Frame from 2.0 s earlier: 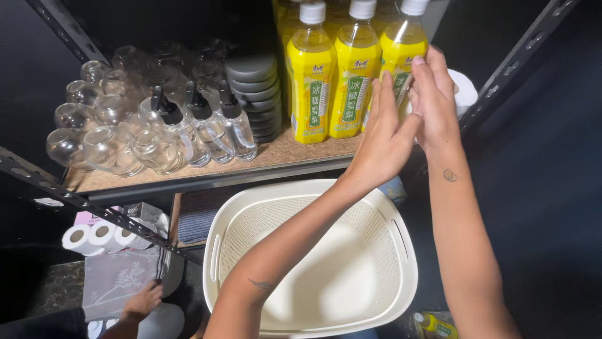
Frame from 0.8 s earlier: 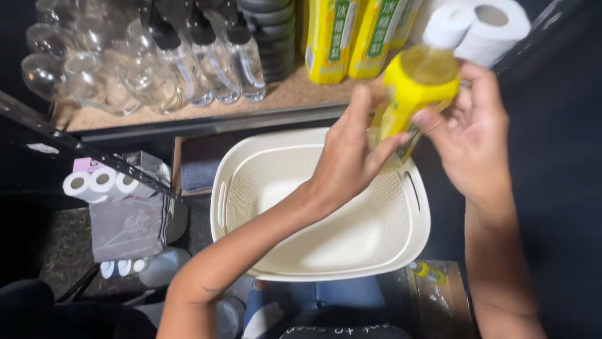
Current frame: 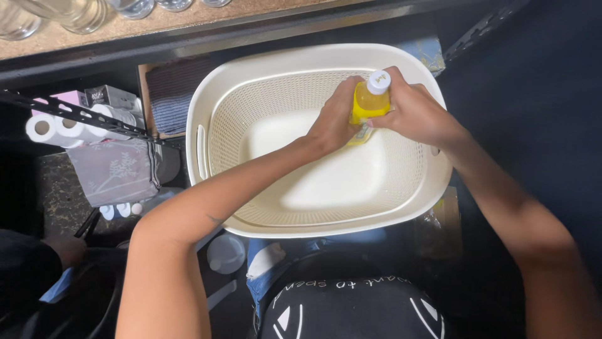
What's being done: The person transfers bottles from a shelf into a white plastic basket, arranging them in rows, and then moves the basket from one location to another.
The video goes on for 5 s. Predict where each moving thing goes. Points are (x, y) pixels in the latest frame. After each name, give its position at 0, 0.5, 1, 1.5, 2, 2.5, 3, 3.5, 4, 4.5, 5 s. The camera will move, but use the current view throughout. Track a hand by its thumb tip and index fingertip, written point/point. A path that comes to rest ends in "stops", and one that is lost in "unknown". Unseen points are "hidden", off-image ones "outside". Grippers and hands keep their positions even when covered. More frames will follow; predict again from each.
yellow drink bottle: (369, 108) (368, 108) (368, 104) (360, 124) stops
yellow drink bottle: outside outside outside outside outside outside outside outside (331, 94) (325, 114) (331, 110)
left hand: (364, 124)/(368, 80) (363, 127)/(368, 81) (355, 119)/(358, 61) outside outside outside outside (405, 48)/outside (329, 114)/(324, 64) (323, 130)/(320, 97) (327, 127)/(326, 93)
right hand: (369, 119)/(377, 83) (370, 116)/(378, 79) (377, 110)/(393, 54) outside outside outside outside (375, 45)/outside (328, 119)/(336, 70) (340, 113)/(340, 86) (346, 107)/(343, 77)

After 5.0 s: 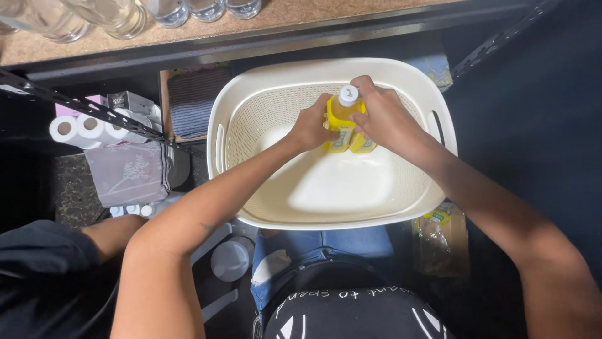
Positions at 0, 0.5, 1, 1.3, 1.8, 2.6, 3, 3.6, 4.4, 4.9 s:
yellow drink bottle: (342, 119) (336, 130) stops
yellow drink bottle: outside outside outside outside outside (310, 96) (305, 120) (308, 119) (306, 131) (306, 131)
left hand: (337, 137)/(338, 104) (343, 109)/(348, 67) outside outside outside (306, 120)/(291, 63) (298, 140)/(297, 104) (302, 134)/(301, 102) outside outside
right hand: (358, 116)/(355, 88) (370, 88)/(373, 36) outside outside outside (318, 123)/(318, 83) (317, 117)/(311, 89) (316, 106)/(310, 86) outside outside

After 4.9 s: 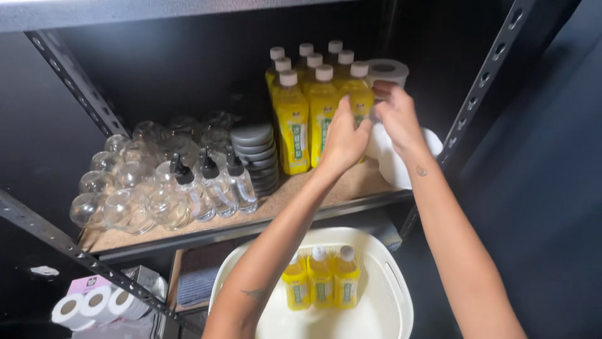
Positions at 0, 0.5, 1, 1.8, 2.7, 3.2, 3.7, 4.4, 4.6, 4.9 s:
yellow drink bottle: (357, 102) (361, 105) (365, 139) (246, 280) (269, 284) (266, 284) (271, 293) stops
left hand: (367, 121)/(348, 97) (364, 124)/(342, 102) (370, 143)/(351, 111) (261, 291)/(257, 250) (272, 296)/(266, 264) (264, 292)/(262, 255) (281, 250)/(283, 239) (337, 151)/(311, 123) stops
right hand: (374, 108)/(373, 82) (354, 123)/(359, 89) (356, 144)/(373, 114) (252, 292)/(260, 251) (274, 295)/(281, 265) (271, 291)/(270, 256) (291, 256)/(284, 237) (324, 131)/(334, 99) (318, 125)/(331, 100) (320, 132)/(331, 102)

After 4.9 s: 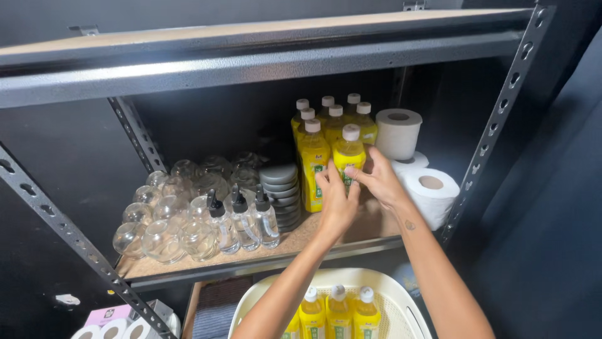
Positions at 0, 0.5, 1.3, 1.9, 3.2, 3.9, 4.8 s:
yellow drink bottle: (348, 162) (366, 187) (364, 324) outside outside stops
yellow drink bottle: (313, 167) (313, 167) (313, 167) (313, 167) (313, 167) (315, 164) (322, 190)
left hand: (354, 188)/(330, 160) (365, 209)/(345, 171) outside/(351, 309) outside/(360, 332) (342, 217)/(306, 185) (332, 205)/(304, 177) (330, 217)/(315, 197)
right hand: (342, 169)/(352, 142) (361, 197)/(373, 165) outside/(365, 307) outside/(368, 322) (328, 201)/(338, 170) (312, 185)/(321, 162) (320, 208)/(330, 177)

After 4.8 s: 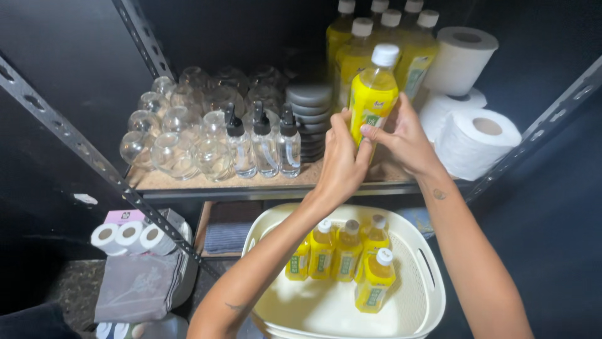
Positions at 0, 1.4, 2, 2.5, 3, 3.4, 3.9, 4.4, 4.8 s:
yellow drink bottle: (373, 102) (348, 265) (350, 264) (350, 263) (358, 264) stops
yellow drink bottle: (353, 64) (353, 64) (353, 64) (353, 64) (353, 64) (363, 57) (365, 71) (393, 102) (347, 199)
left hand: (368, 140)/(353, 115) (339, 286)/(341, 257) (340, 285)/(334, 268) (340, 271)/(339, 260) (371, 138)/(350, 98) (364, 107)/(341, 74) (361, 120)/(342, 81) (380, 143)/(364, 110) (350, 211)/(333, 172)
right hand: (357, 128)/(374, 93) (354, 258)/(348, 242) (355, 257)/(349, 242) (364, 238)/(357, 216) (371, 116)/(375, 96) (357, 87)/(363, 70) (359, 99)/(369, 87) (384, 133)/(406, 110) (353, 225)/(369, 173)

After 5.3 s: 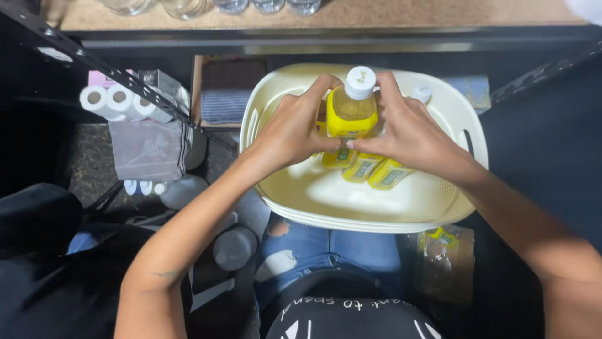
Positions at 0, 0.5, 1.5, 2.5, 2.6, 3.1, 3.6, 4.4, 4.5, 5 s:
yellow drink bottle: (350, 118) (342, 139) (341, 144) (405, 154) stops
yellow drink bottle: hidden hidden hidden outside outside outside outside (285, 117) (285, 121) (298, 127)
left hand: (345, 148)/(341, 92) (329, 156)/(336, 116) (332, 139)/(335, 129) outside outside outside outside (303, 132)/(288, 85) (301, 136)/(286, 92) (302, 151)/(299, 105)
right hand: (355, 147)/(362, 87) (350, 158)/(351, 116) (366, 136)/(362, 109) outside outside outside outside (298, 135)/(307, 92) (300, 136)/(308, 100) (305, 147)/(312, 102)

